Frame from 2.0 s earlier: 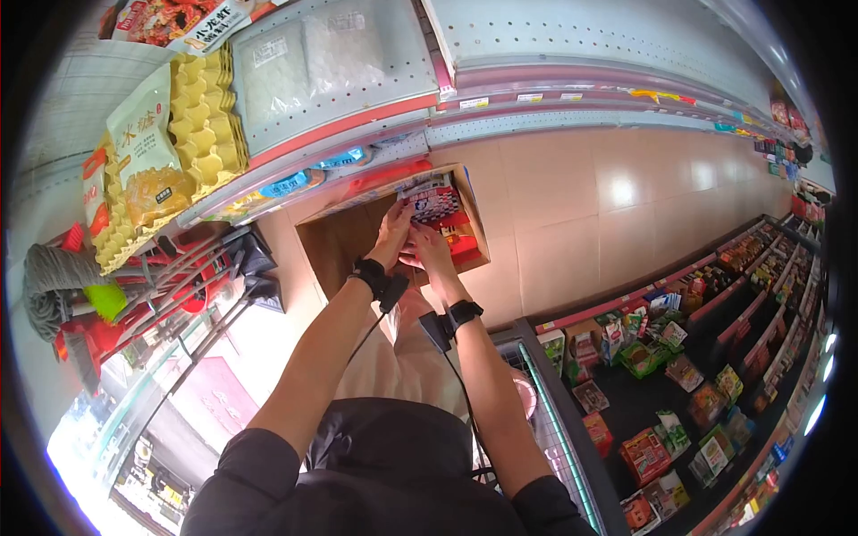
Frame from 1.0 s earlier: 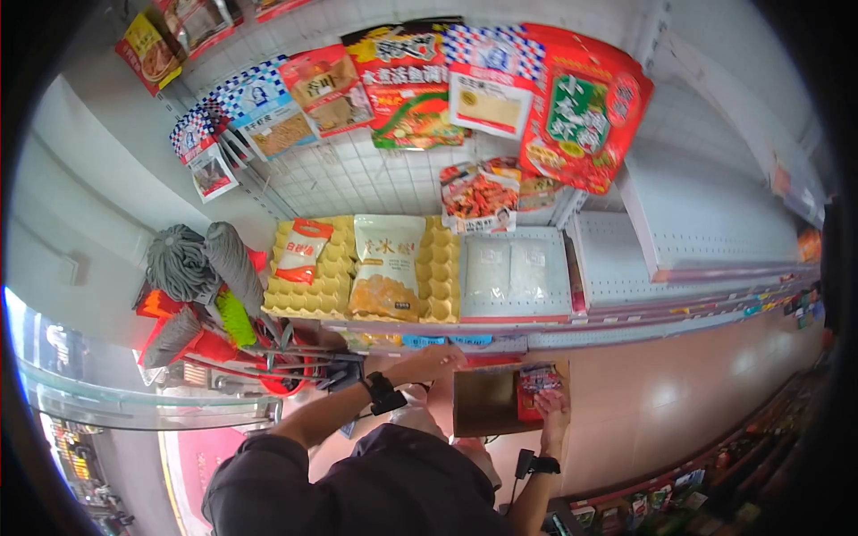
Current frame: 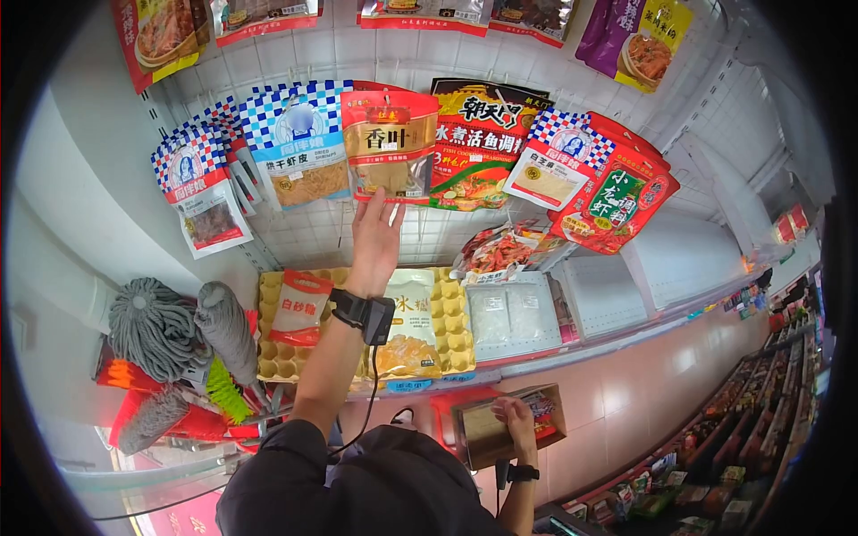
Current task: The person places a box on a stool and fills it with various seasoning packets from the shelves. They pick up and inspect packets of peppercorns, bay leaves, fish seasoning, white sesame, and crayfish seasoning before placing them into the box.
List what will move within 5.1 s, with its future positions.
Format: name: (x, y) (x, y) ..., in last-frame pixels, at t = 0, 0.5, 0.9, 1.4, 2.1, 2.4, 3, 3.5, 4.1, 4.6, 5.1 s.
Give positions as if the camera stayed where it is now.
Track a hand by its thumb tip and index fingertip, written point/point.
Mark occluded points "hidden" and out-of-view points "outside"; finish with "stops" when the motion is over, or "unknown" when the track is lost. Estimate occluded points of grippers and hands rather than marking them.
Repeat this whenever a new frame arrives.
red and gold bay leaf packet: (389, 146) (394, 160) (350, 239) (341, 323) (449, 343) (580, 400) (581, 432) (640, 450) (630, 449) (633, 439) (641, 436)
red and gold bay leaf packet: hidden (345, 110) (345, 110) (365, 147) (513, 377) (613, 416) (617, 447) (638, 468) (641, 474) (640, 452) (633, 458)
left hand: (376, 194)/(377, 185) (376, 222)/(375, 215) (347, 265)/(344, 245) (325, 332)/(326, 316) (467, 372)/(454, 326) (530, 424)/(539, 370) (548, 452)/(553, 420) (600, 468)/(600, 448) (616, 474)/(612, 458) (615, 457)/(613, 441) (606, 464)/(607, 450)
right hand: (507, 401)/(499, 399) (428, 185)/(433, 171) (395, 228)/(393, 226) (414, 155)/(425, 157) (512, 377)/(510, 368) (570, 428)/(588, 416) (608, 469)/(628, 456) (646, 483)/(635, 475) (644, 477)/(634, 469) (643, 469)/(636, 458) (645, 467)/(636, 463)

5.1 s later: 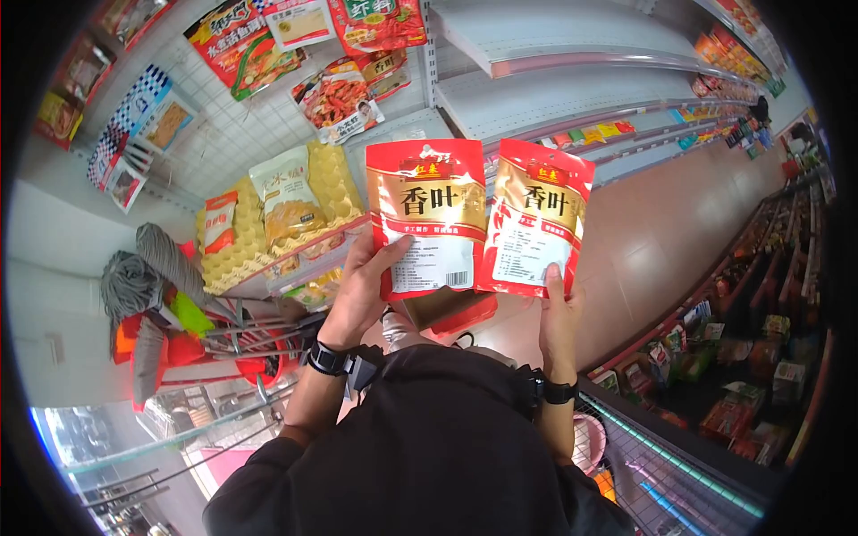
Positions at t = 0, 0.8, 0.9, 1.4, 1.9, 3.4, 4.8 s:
brown cardboard box: (442, 307) (442, 307) (442, 307) (442, 307) (442, 307) (455, 272) (453, 284)
red and gold bay leaf packet: (538, 221) (451, 314) (445, 312) (475, 258) (479, 248) (484, 263) (484, 263)
red and gold bay leaf packet: (426, 217) (447, 317) (442, 314) (472, 257) (476, 247) (483, 260) (483, 260)
left hand: (403, 239)/(413, 223) (432, 325)/(437, 294) (431, 316)/(432, 287) (438, 250)/(440, 258) (464, 254)/(462, 246) (411, 317)/(411, 318) (317, 106)/(316, 114)
right hand: (554, 266)/(539, 263) (471, 314)/(475, 278) (464, 318)/(462, 297) (487, 258)/(489, 254) (485, 247)/(488, 245) (523, 291)/(525, 280) (365, 255)/(367, 250)

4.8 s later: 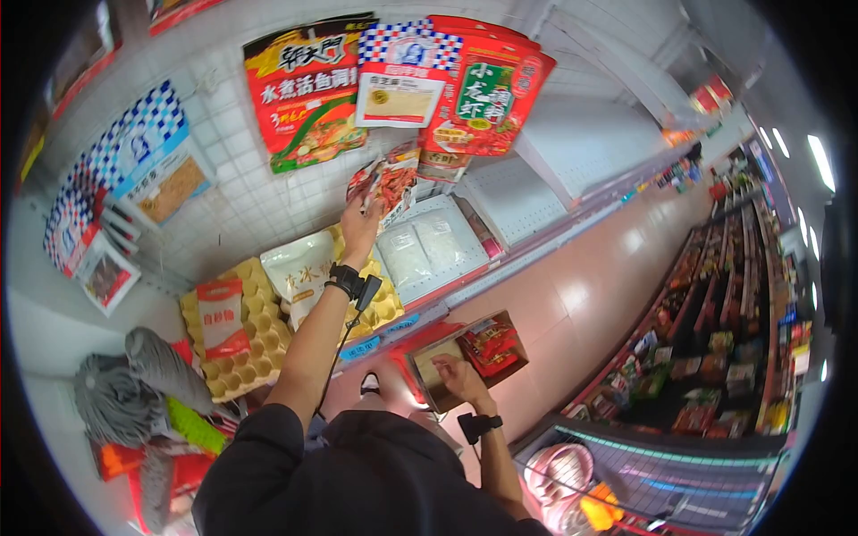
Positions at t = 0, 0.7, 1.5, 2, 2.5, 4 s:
white crayfish sauce packet: (385, 186) (440, 289) (512, 308) (495, 356) (442, 359) (430, 380)
left hand: (375, 198)/(368, 205) (403, 265)/(414, 258) (515, 372)/(509, 343) (497, 370)/(494, 361) (427, 370)/(427, 362) (357, 200)/(352, 199)
right hand: (441, 365)/(437, 358) (473, 359)/(468, 329) (610, 386)/(613, 363) (541, 378)/(530, 377) (458, 375)/(454, 374) (406, 183)/(406, 180)

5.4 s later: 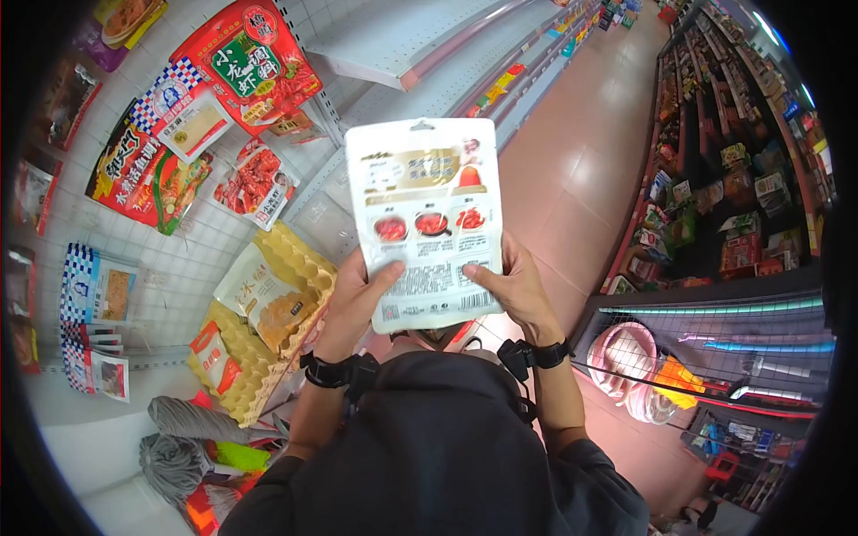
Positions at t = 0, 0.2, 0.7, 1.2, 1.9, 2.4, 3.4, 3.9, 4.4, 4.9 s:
white crayfish sauce packet: (426, 224) (458, 210) (468, 224) (473, 239) (421, 304) (430, 311) stops
white crayfish sauce packet: (255, 184) (255, 184) (255, 184) (255, 184) (255, 184) (255, 184) (249, 195) (300, 228) (368, 212) (442, 289)
left hand: (399, 264)/(398, 241) (428, 282)/(420, 245) (434, 308)/(424, 267) (437, 297)/(435, 275) (399, 302)/(394, 288) (392, 315)/(397, 313) (243, 217)/(249, 219) (258, 231)/(254, 216) (393, 281)/(387, 254) (415, 312)/(415, 304)
right hand: (463, 272)/(465, 230) (486, 270)/(493, 233) (506, 290)/(503, 259) (504, 283)/(496, 270) (430, 308)/(427, 305) (424, 334)/(425, 336) (275, 222)/(268, 207) (330, 255)/(332, 257) (455, 283)/(440, 250) (458, 286)/(453, 286)

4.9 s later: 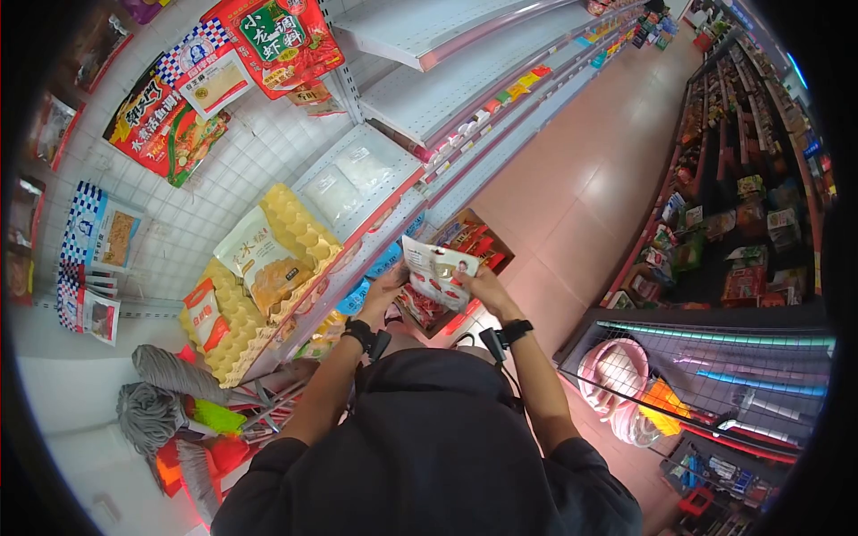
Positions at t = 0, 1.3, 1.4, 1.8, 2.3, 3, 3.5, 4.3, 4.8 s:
white crayfish sauce packet: (438, 273) (431, 295) stops
red and black fish seasoning packet: (161, 126) (161, 126) (161, 126) (161, 126) (176, 118) (164, 166) (317, 147) (383, 193) (427, 230)
left hand: (408, 292)/(409, 284) (277, 181)/(288, 175) (232, 172)/(238, 160) (169, 172)/(147, 172) (177, 156)/(178, 153) (135, 223)/(143, 214) (224, 212)/(216, 192) (357, 236)/(357, 219) (404, 254)/(406, 243)
right hand: (454, 270)/(449, 270) (323, 207)/(319, 204) (288, 192)/(281, 181) (215, 192)/(204, 178) (237, 218)/(230, 218) (221, 206)/(222, 182) (298, 193)/(303, 182) (471, 224)/(475, 184) (486, 244)/(482, 249)

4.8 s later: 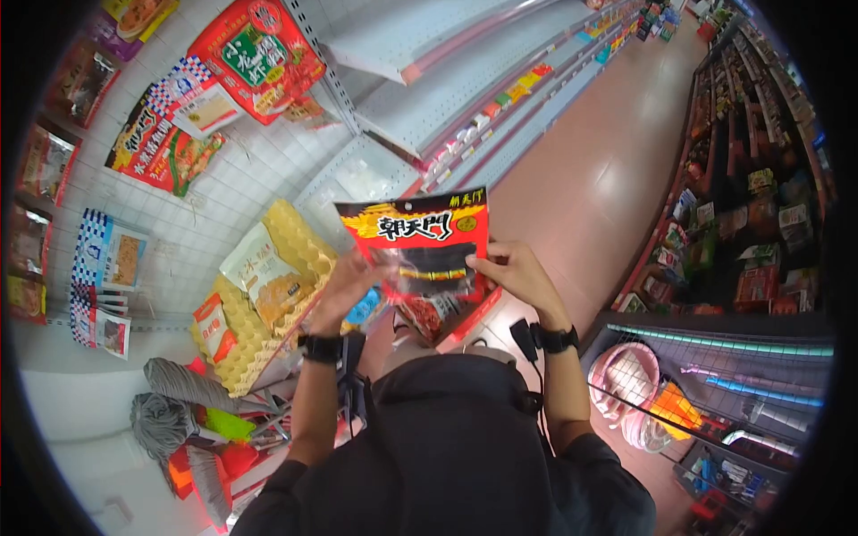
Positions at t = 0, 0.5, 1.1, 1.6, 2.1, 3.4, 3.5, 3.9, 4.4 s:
red and black fish seasoning packet: (421, 245) (434, 295) (431, 306) (434, 305) (434, 305) (434, 305) (434, 305) hidden hidden
red and black fish seasoning packet: (161, 145) (161, 145) (161, 145) (161, 145) (161, 145) (151, 184) (146, 196) (247, 205) (334, 210)
left hand: (392, 274)/(395, 263) (402, 279)/(406, 276) (380, 304)/(387, 300) (392, 298)/(401, 291) (243, 258)/(255, 248) (132, 221)/(131, 211) (126, 235)/(127, 224) (213, 236)/(208, 217) (363, 287)/(374, 268)
right hand: (473, 263)/(470, 267) (455, 307)/(459, 313) (429, 338)/(429, 334) (414, 328)/(411, 325) (299, 247)/(288, 242) (220, 231)/(213, 218) (214, 233)/(212, 213) (267, 245)/(277, 233) (350, 328)/(342, 274)

